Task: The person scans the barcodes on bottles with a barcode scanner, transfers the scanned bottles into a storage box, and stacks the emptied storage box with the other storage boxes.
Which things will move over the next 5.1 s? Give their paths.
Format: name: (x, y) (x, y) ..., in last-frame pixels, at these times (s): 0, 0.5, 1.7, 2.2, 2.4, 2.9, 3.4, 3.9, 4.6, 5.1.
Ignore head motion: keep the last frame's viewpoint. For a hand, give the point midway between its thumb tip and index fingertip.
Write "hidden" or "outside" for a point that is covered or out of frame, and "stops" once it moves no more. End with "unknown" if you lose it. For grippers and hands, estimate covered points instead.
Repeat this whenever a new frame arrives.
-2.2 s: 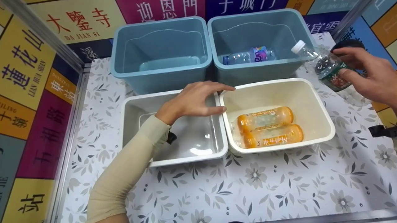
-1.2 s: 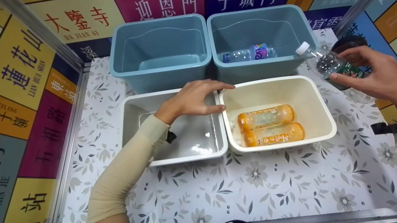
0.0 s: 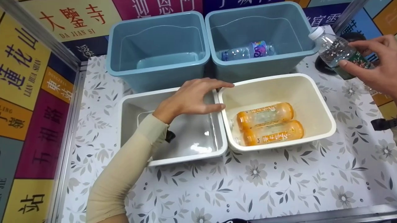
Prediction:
clear water bottle with green label: (347, 60) (346, 58) (347, 52) (346, 52) (346, 53) (346, 53) (347, 49) (336, 42) (325, 32) (304, 32)
right hand: (350, 52) (351, 49) (355, 43) (358, 42) (357, 43) (355, 45) (357, 39) (346, 33) (328, 29) (310, 29)

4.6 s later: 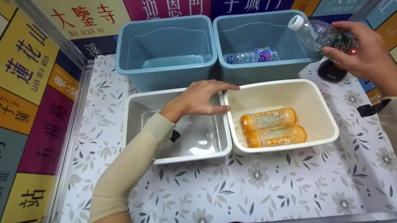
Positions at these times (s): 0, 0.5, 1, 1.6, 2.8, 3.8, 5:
clear water bottle with green label: (331, 40) (310, 39) (294, 40) (279, 41) (270, 49) (259, 55) hidden
right hand: (333, 37) (315, 36) (299, 37) (284, 40) (275, 46) (272, 46) (279, 48)

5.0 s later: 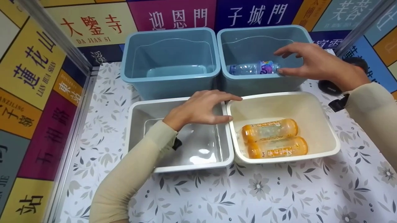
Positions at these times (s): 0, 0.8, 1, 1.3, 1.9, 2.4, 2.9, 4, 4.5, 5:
right hand: (281, 61) (284, 64) (286, 66) (287, 70) (287, 76) (285, 81) (282, 88) (278, 97) (278, 103) (276, 108)

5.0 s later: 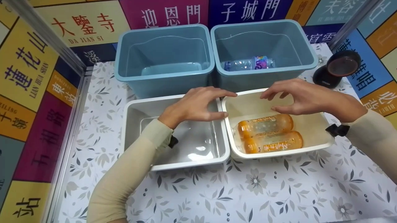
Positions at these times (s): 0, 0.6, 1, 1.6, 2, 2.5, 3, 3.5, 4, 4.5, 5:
right hand: (271, 102) (268, 106) (266, 108) (262, 112) (261, 115) (259, 118) (257, 119) (257, 121) (257, 122) (256, 125) (256, 126)

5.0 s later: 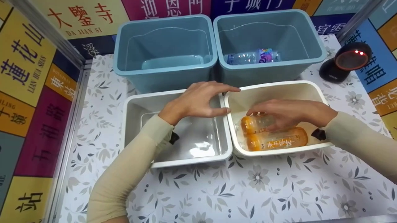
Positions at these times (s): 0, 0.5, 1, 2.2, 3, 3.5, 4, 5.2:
orange drink bottle with white cap: (268, 122) (270, 119) (272, 116) (279, 107) (285, 97) (289, 93) (295, 91) (306, 82)
right hand: (260, 122) (261, 118) (264, 114) (271, 105) (277, 94) (283, 88) (287, 85) (300, 76)

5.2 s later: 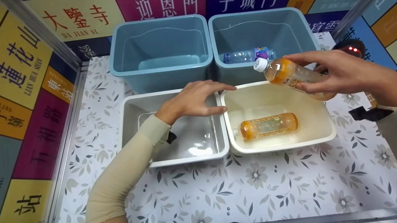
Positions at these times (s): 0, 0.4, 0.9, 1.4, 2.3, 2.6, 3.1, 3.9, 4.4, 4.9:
orange drink bottle with white cap: (300, 79) (303, 77) (308, 74) (313, 74) (323, 70) (325, 69) (328, 68) (335, 67) (340, 63) (342, 61)
right hand: (294, 73) (299, 70) (305, 67) (311, 65) (320, 62) (322, 60) (325, 59) (334, 57) (340, 52) (343, 51)

